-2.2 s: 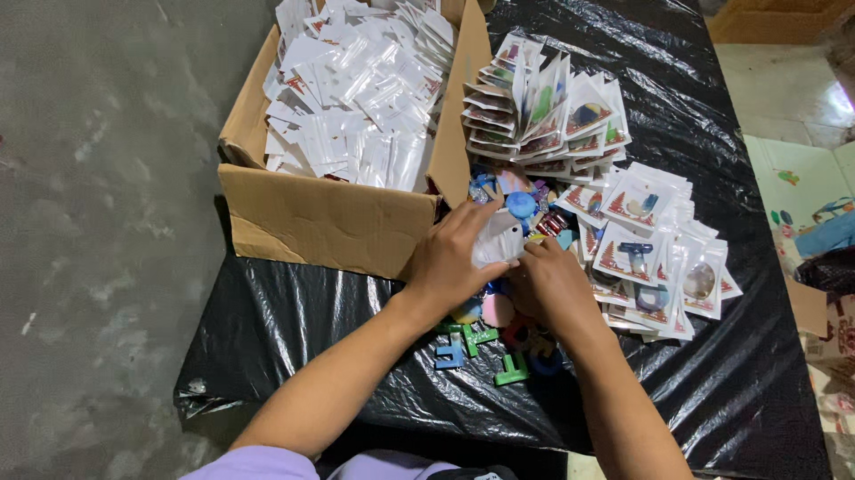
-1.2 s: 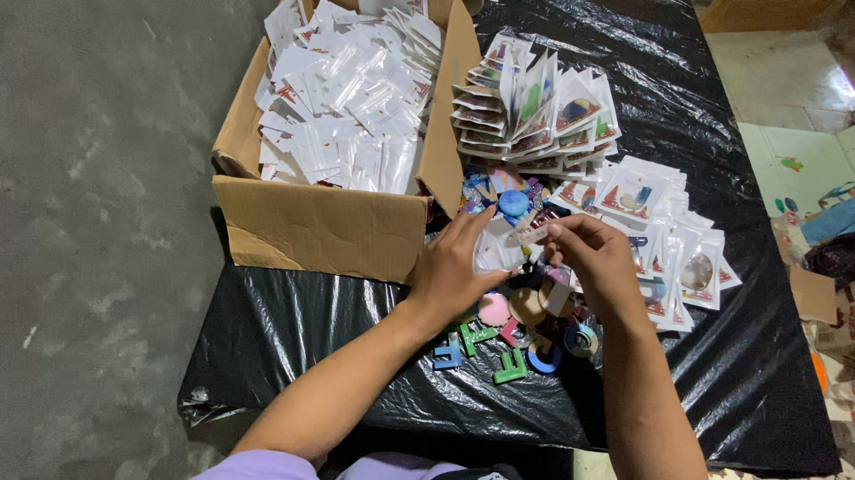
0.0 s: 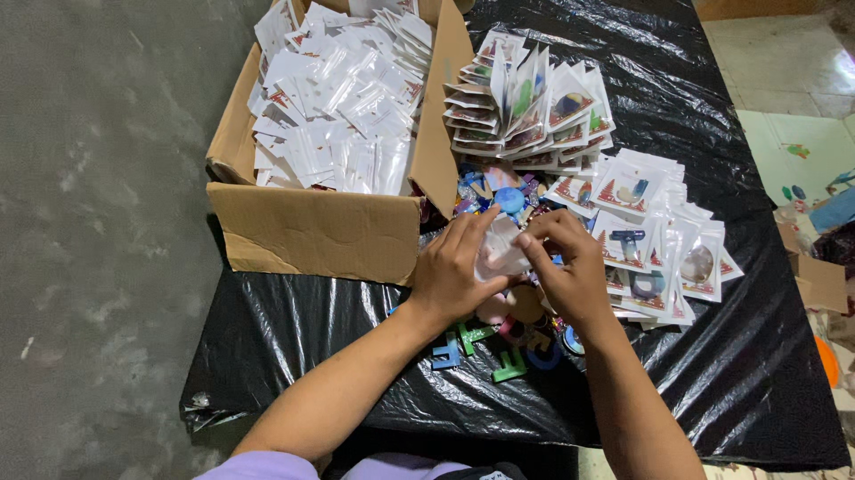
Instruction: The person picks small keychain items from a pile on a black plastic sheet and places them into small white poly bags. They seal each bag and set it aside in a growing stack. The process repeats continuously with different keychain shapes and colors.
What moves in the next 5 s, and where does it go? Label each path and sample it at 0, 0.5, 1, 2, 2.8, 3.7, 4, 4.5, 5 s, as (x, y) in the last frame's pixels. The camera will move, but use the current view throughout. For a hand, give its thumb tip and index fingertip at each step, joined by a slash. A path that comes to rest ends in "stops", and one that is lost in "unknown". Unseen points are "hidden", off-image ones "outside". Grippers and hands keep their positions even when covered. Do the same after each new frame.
white printed poly bag: (502, 251) (495, 246) (498, 246) (501, 258) (495, 259) (637, 197) (634, 199) (643, 200) (643, 200)
pale pink letter keychain: hidden hidden hidden hidden (492, 284) (639, 209) (637, 207) hidden hidden
left hand: (507, 274)/(498, 207) (503, 273)/(494, 204) (490, 276)/(495, 203) (496, 232)/(484, 258) (463, 232)/(479, 254) (482, 246)/(478, 222) (468, 239)/(474, 231) (330, 180)/(331, 169) (343, 82)/(348, 80)
right hand: (522, 235)/(518, 237) (504, 247)/(495, 258) (494, 259)/(495, 253) (507, 237)/(501, 233) (524, 236)/(499, 224) (633, 219)/(683, 191) (644, 216)/(683, 202) (640, 213)/(654, 191) (618, 211)/(625, 194)

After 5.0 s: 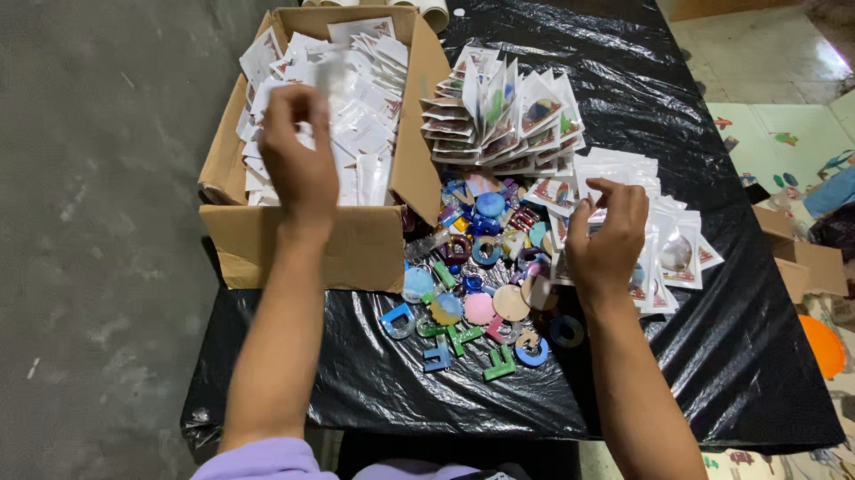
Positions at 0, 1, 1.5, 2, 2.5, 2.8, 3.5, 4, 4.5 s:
white printed poly bag: (325, 88) (474, 264) (469, 247) (478, 252) (480, 255) (481, 254) (475, 254) (460, 232) (460, 233)
left hand: (312, 101)/(316, 99) (493, 261)/(440, 198) (483, 268)/(453, 203) (484, 278)/(472, 203) (472, 279)/(481, 209) (471, 287)/(477, 199) (474, 277)/(471, 213) (485, 252)/(441, 184) (485, 253)/(442, 183)
right hand: (584, 203)/(588, 187) (501, 230)/(495, 230) (488, 236)/(491, 237) (500, 229)/(488, 229) (471, 271)/(477, 262) (471, 271)/(477, 267) (479, 241)/(481, 262) (529, 238)/(533, 228) (509, 260)/(508, 227)

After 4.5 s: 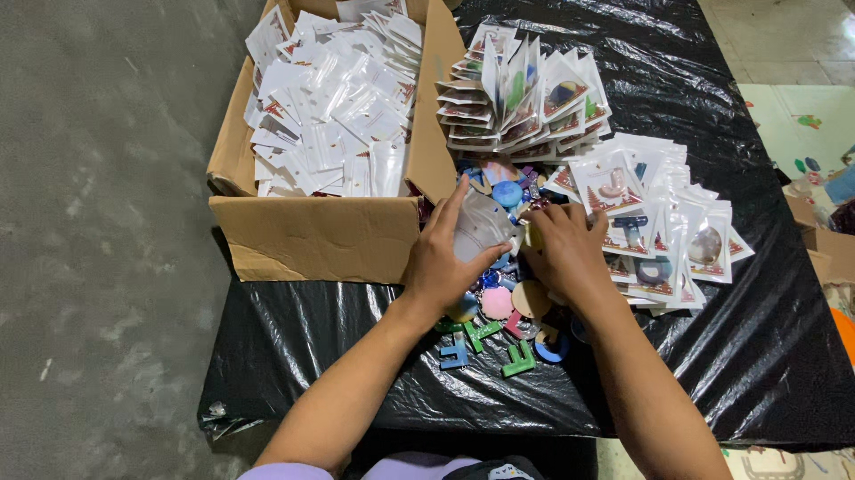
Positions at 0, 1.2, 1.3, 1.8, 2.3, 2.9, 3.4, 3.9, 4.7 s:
white printed poly bag: (482, 228) (492, 240) (490, 240) (497, 245) (497, 241) (497, 245) (494, 246) (506, 248) (494, 253)
whitish letter keychain: (529, 235) (531, 217) (530, 219) (511, 231) (510, 233) (500, 242) (500, 252) (501, 261) hidden
left hand: (508, 249)/(464, 175) (507, 267)/(480, 191) (507, 266)/(480, 190) (505, 270)/(486, 194) (503, 266)/(480, 190) (506, 271)/(489, 192) (505, 270)/(491, 196) (499, 244)/(494, 231) (481, 231)/(486, 241)
right hand: (529, 254)/(528, 219) (537, 231)/(545, 201) (536, 225)/(539, 204) (537, 220)/(539, 226) (529, 222)/(528, 232) (516, 230)/(523, 238) (498, 248)/(498, 258) (507, 234)/(538, 187) (508, 234)/(500, 237)

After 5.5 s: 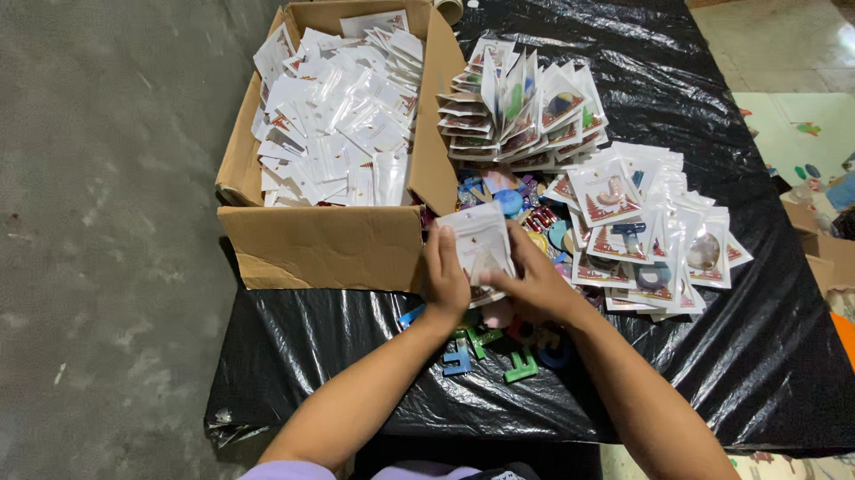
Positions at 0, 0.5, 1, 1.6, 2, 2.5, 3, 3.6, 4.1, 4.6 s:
white printed poly bag: (478, 249) (658, 171) (651, 190) stops
whitish letter keychain: (485, 267) (658, 186) hidden hidden hidden (648, 200) stops
white printed poly bag: hidden hidden hidden hidden (304, 110) (502, 267) (505, 245) (505, 249) (457, 213) (445, 214)
left hand: (444, 236)/(450, 227) (473, 254)/(479, 233) (492, 274)/(496, 264) (334, 162)/(296, 164) (277, 105)/(273, 103) (515, 262)/(516, 224) (507, 273)/(504, 197) (514, 273)/(516, 207) (481, 241)/(446, 174) (475, 240)/(432, 172)
right hand: (478, 279)/(482, 230) (656, 193)/(684, 174) (655, 205)/(660, 199) (673, 199)/(667, 186) (654, 200)/(649, 194) (518, 257)/(506, 254) (519, 247)/(524, 250) (494, 261)/(497, 262) (515, 233)/(525, 211) (500, 247)/(516, 216)

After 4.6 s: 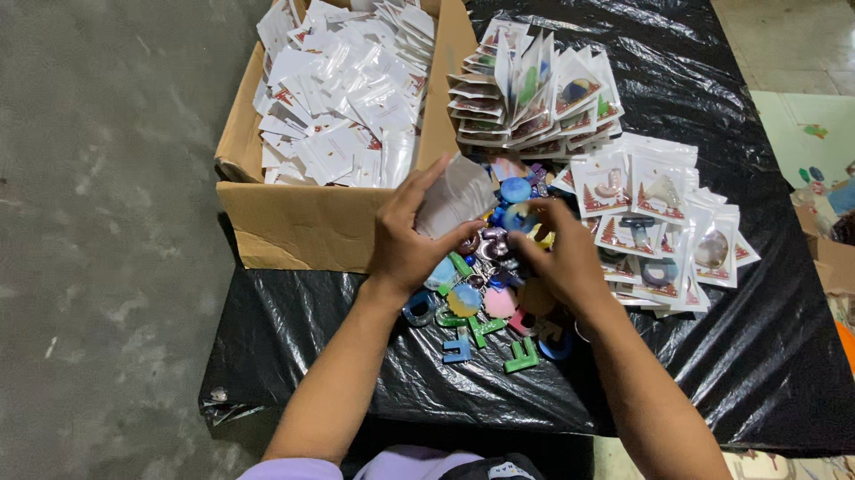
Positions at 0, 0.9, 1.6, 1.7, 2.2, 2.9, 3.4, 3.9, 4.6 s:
white printed poly bag: (456, 197) (503, 237) (507, 232) (505, 232) (510, 256) (501, 259) (501, 260) (480, 229) (639, 177)
blue ring-shaped letter keychain: (522, 219) (527, 228) (494, 247) (491, 248) (511, 275) (501, 278) (500, 278) (487, 249) (639, 188)
left hand: (485, 225)/(444, 152) (517, 259)/(505, 193) (516, 258)/(500, 192) (517, 257)/(499, 190) (498, 228)/(501, 217) (479, 227)/(494, 231) (469, 224)/(489, 231) (446, 210)/(437, 189) (467, 223)/(483, 222)
right hand: (507, 235)/(525, 203) (536, 224)/(545, 207) (531, 229)/(516, 234) (516, 237)/(511, 236) (512, 225)/(513, 232) (536, 227)/(516, 237) (528, 224)/(504, 235) (491, 250)/(521, 190) (638, 206)/(641, 189)

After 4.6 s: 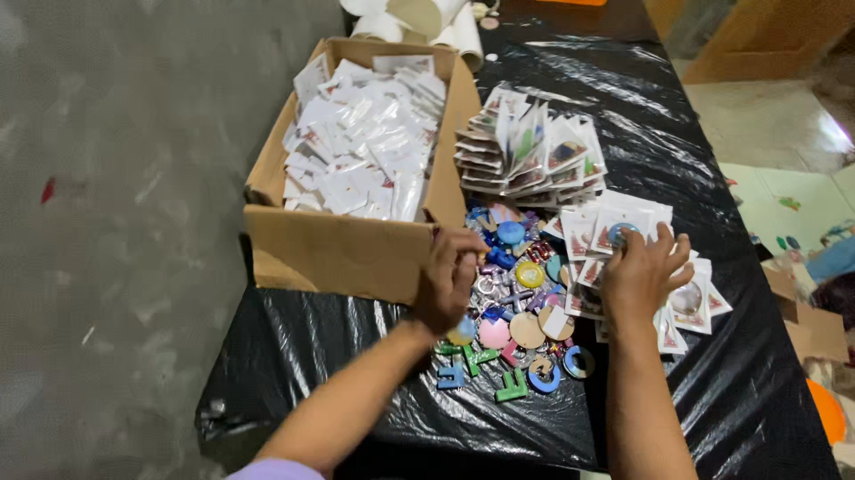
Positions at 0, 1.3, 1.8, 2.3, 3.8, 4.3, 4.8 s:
white printed poly bag: hidden (319, 134) (506, 319) (504, 252) (510, 267) (501, 257) (502, 257)
left hand: (470, 252)/(484, 252) (300, 139)/(301, 143) (526, 271)/(522, 258) (514, 278)/(484, 208) (508, 295)/(517, 233) (503, 277)/(498, 219) (505, 281)/(499, 222)
right hand: (621, 252)/(623, 238) (608, 247)/(620, 222) (520, 275)/(518, 260) (526, 256)/(529, 262) (528, 263)/(518, 273) (524, 284)/(542, 272) (517, 286)/(542, 273)

